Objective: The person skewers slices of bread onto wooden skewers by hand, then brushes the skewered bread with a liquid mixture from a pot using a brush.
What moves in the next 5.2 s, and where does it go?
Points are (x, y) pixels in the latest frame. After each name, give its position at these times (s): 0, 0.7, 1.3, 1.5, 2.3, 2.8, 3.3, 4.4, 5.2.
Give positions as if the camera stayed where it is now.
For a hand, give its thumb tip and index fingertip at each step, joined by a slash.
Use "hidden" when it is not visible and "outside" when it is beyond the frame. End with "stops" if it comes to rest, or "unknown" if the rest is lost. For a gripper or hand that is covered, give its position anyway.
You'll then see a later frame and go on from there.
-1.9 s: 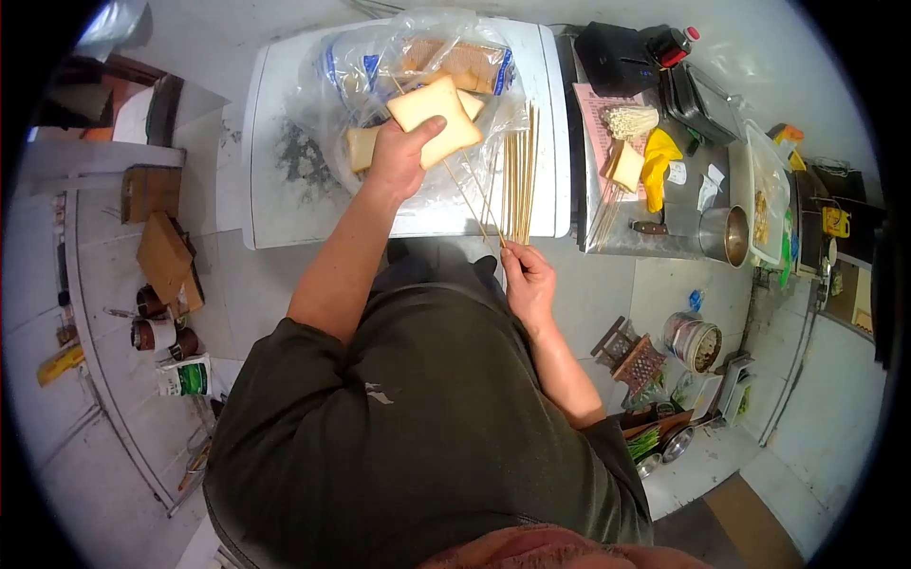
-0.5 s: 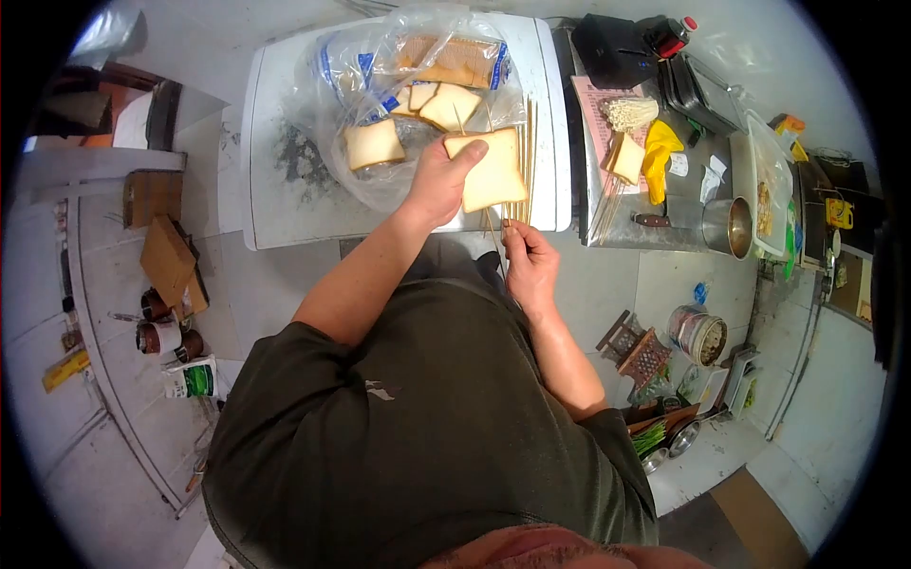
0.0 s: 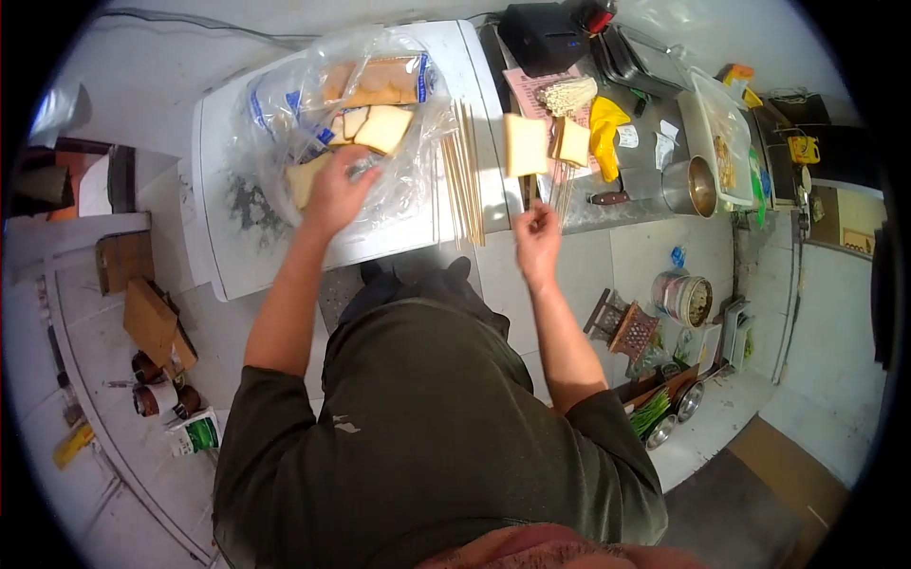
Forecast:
slice of white bread: (525, 145) (574, 135) stops
slice of white bread: (307, 179) (323, 173) (316, 160) (313, 155) (331, 127) (334, 123) (344, 123) (373, 148) (407, 177)
pair of wooden skewers: hidden hidden hidden (471, 185) (404, 199) (404, 189) hidden (407, 184) (426, 187)
left hand: (375, 171)/(368, 152) (322, 193)/(317, 163) (319, 173)/(315, 160) (310, 158)/(303, 147) (322, 127)/(330, 114) (326, 125)/(334, 112) (339, 125)/(347, 111) (345, 134)/(367, 125) (396, 164)/(408, 153)
right hand: (521, 215)/(532, 204) (523, 183)/(535, 181) (472, 188)/(478, 188) (482, 183)/(488, 187) (440, 249)/(444, 248) (442, 243)/(445, 247) unknown

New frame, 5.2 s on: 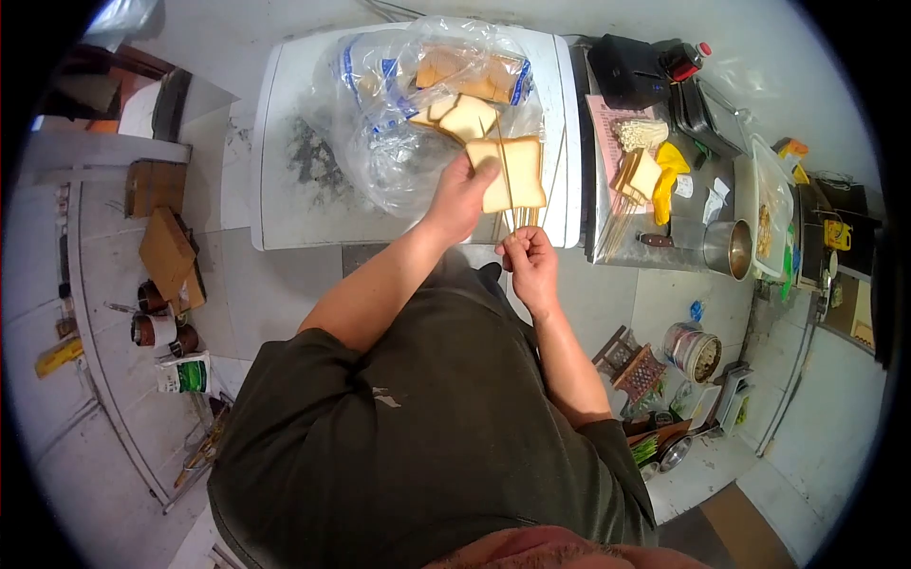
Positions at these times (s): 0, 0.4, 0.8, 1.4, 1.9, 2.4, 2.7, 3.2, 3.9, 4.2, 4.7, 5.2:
slice of white bread: (507, 174) (504, 165) (421, 115) (420, 113) (424, 111) (424, 110) (424, 109) (437, 120) (458, 147) (480, 161) (491, 178) (487, 180)
pair of wooden skewers: (507, 188) (513, 189) (472, 193) (467, 189) (468, 188) (467, 187) (467, 186) (471, 188) (481, 200) (496, 211) (502, 222) (498, 229)
left hand: (493, 158)/(503, 151) (495, 162)/(504, 148) (420, 113)/(422, 100) (420, 111)/(422, 99) (424, 109)/(426, 98) (424, 108)/(426, 96) (424, 108)/(425, 97) (441, 120)/(438, 105) (448, 121)/(448, 116) (468, 132)/(469, 130) (483, 148)/(482, 147) (478, 151)/(479, 151)
right hand: (511, 236)/(511, 239) (515, 237)/(514, 240) (511, 252)/(512, 243) (507, 256)/(508, 249) (506, 256)/(507, 250) (507, 257)/(507, 250) (508, 258)/(507, 252) (506, 257)/(506, 251) (506, 251)/(506, 245) (512, 244)/(513, 239) (513, 242)/(512, 236) (494, 258)/(495, 265)

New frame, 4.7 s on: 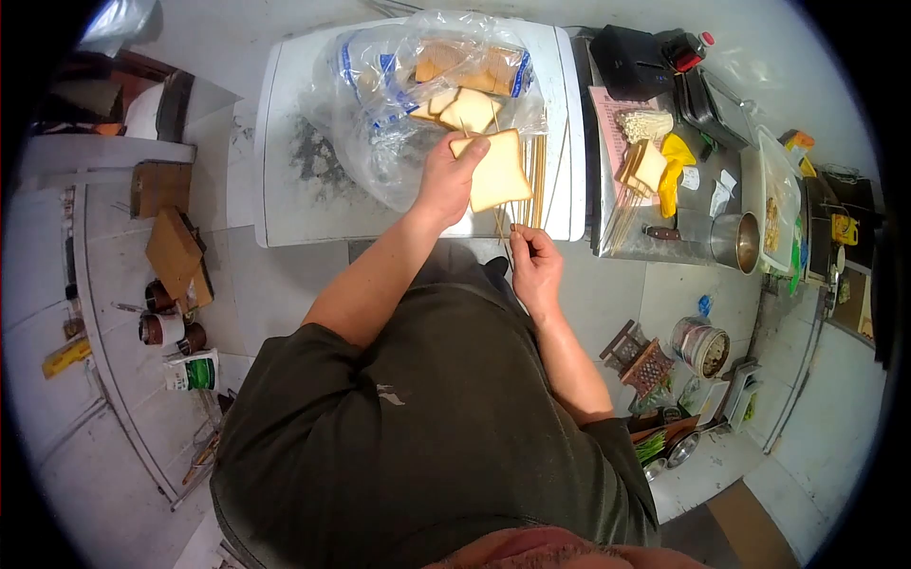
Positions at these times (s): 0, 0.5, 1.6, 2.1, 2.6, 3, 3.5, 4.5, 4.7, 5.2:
slice of white bread: (491, 171) (487, 172) (475, 162) (565, 186) (628, 197) (623, 189) (664, 176) (693, 203) (698, 195) (701, 183)
pair of wooden skewers: (504, 215) (500, 222) (489, 213) (549, 232) (618, 240) (617, 229) (662, 212) (695, 236) (696, 227) (694, 215)
steel pot: (735, 242) (735, 242) (735, 242) (735, 242) (735, 242) (735, 242) (723, 223) (729, 213) (719, 210) (719, 210)
wooden-handled basting brush: hidden hidden hidden hidden (745, 243) (745, 243) (745, 243) (745, 243) (723, 205) (728, 208)
left hand: (482, 140)/(482, 139) (477, 143)/(478, 143) (467, 131)/(470, 132) (562, 264)/(566, 269) (621, 259)/(621, 260) (622, 248)/(624, 250) (667, 226)/(668, 231) (701, 249)/(700, 253) (700, 242)/(700, 248) (700, 233)/(695, 230)
right hand: (515, 235)/(515, 229) (497, 251)/(497, 258) (488, 245)/(487, 255) (569, 268)/(550, 276) (698, 307)/(693, 306) (755, 263)/(758, 271) (747, 243)/(742, 246) (751, 206)/(750, 200) (717, 222)/(711, 218) (730, 210)/(728, 203)

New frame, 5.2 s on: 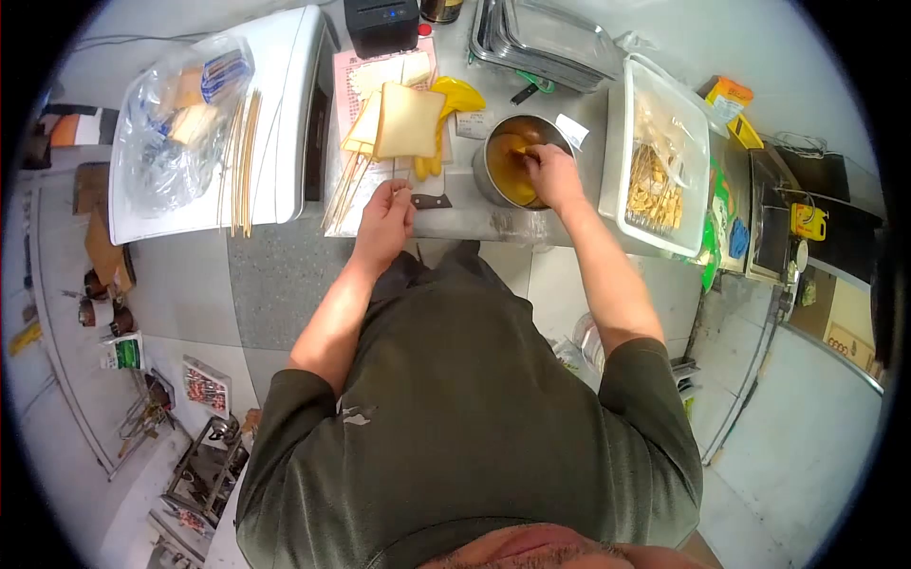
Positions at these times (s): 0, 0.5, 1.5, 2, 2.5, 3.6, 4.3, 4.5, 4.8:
slice of white bread: (408, 121) (457, 106) (509, 117) (525, 134) (517, 113) (537, 130) (510, 113) (521, 119) (542, 136)
pair of wooden skewers: (399, 168) (430, 144) (473, 135) (486, 150) (476, 129) (495, 138) (469, 129) (483, 134) (506, 153)
wooden-handled basting brush: (522, 154) (522, 148) (576, 185) (598, 181) (560, 170) (590, 173) (546, 162) (575, 173) (575, 173)
left hand: (409, 190)/(414, 187) (434, 167)/(438, 173) (465, 156)/(453, 161) (480, 168)/(468, 169) (474, 143)/(460, 151) (492, 152)/(473, 156) (464, 144)/(450, 153) (478, 150)/(463, 158) (502, 167)/(487, 169)
right hand: (532, 158)/(532, 150) (534, 149)/(537, 141) (598, 204)/(598, 197) (597, 199)/(604, 192) (566, 179)/(566, 170) (619, 189)/(614, 184) (562, 159)/(563, 159) (596, 191)/(591, 192) (591, 203)/(587, 204)

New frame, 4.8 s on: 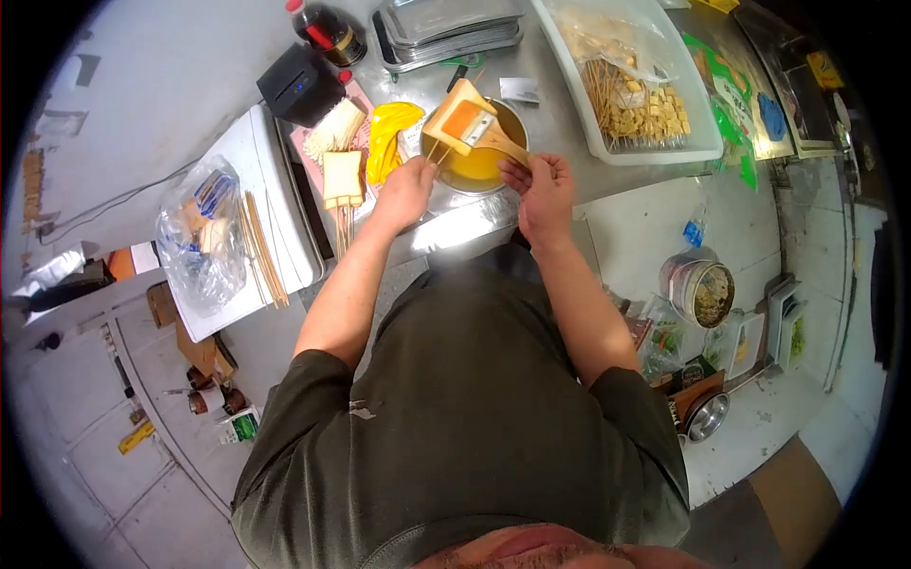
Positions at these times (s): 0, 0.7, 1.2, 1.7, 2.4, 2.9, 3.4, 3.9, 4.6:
slice of white bread: (460, 117) (448, 116) (419, 113) (437, 121) (452, 122) (442, 122) (432, 112) (419, 110) (464, 112)
pair of wooden skewers: (434, 152) (424, 151) (393, 149) (410, 155) (424, 158) (413, 156) (404, 147) (394, 146) (437, 148)
wooden-handled basting brush: (492, 137) (500, 149) (470, 147) (507, 132) (487, 119) (498, 135) (498, 149) (487, 139) (498, 144)
left hand: (434, 167)/(428, 174) (422, 166)/(417, 173) (396, 165)/(396, 177) (411, 170)/(408, 185) (418, 173)/(415, 180) (410, 169)/(404, 182) (403, 167)/(403, 173) (395, 163)/(397, 171) (434, 163)/(434, 168)
right hand: (533, 156)/(533, 159) (539, 158)/(539, 160) (478, 130)/(478, 129) (547, 149)/(542, 143) (517, 137)/(516, 130) (526, 149)/(526, 145) (526, 161)/(526, 158) (509, 141)/(508, 138) (528, 165)/(526, 161)

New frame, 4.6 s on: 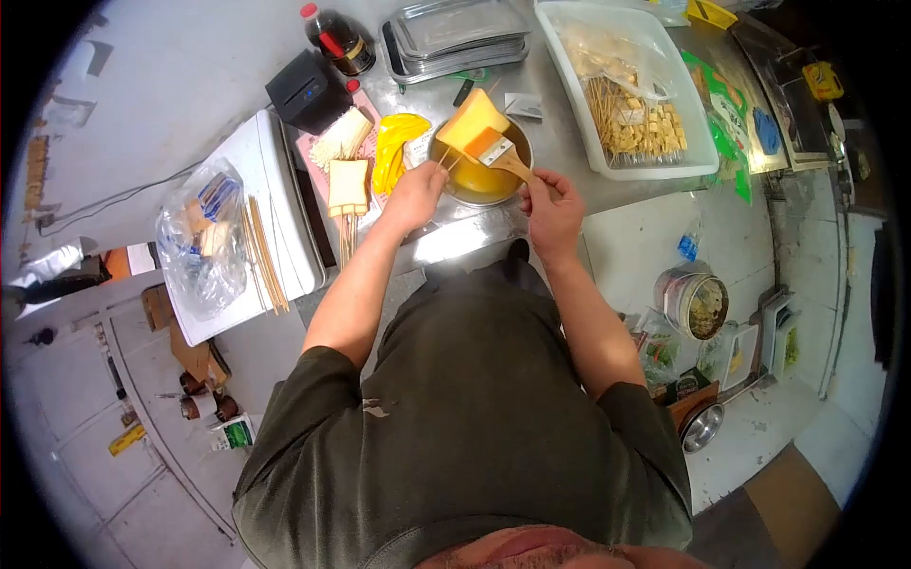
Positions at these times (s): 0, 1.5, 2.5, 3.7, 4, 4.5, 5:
slice of white bread: (473, 125) (463, 128) (442, 121) (426, 122) (418, 113) (406, 115) (423, 117)
pair of wooden skewers: (446, 159) (436, 163) (416, 154) (403, 157) (390, 156) (384, 158) (396, 152)
wooden-handled basting brush: (505, 158) (500, 127) (469, 163) (485, 142) (473, 145) (470, 144) (500, 148)
left hand: (443, 174)/(441, 179) (432, 177)/(428, 188) (418, 170)/(416, 182) (405, 169)/(406, 186) (389, 171)/(380, 171) (390, 173)/(380, 177) (392, 166)/(384, 173)
right hand: (534, 179)/(532, 174) (534, 144)/(529, 139) (510, 189)/(495, 168) (513, 143)/(510, 141) (484, 152)/(486, 154) (487, 145)/(485, 147) (529, 171)/(527, 158)

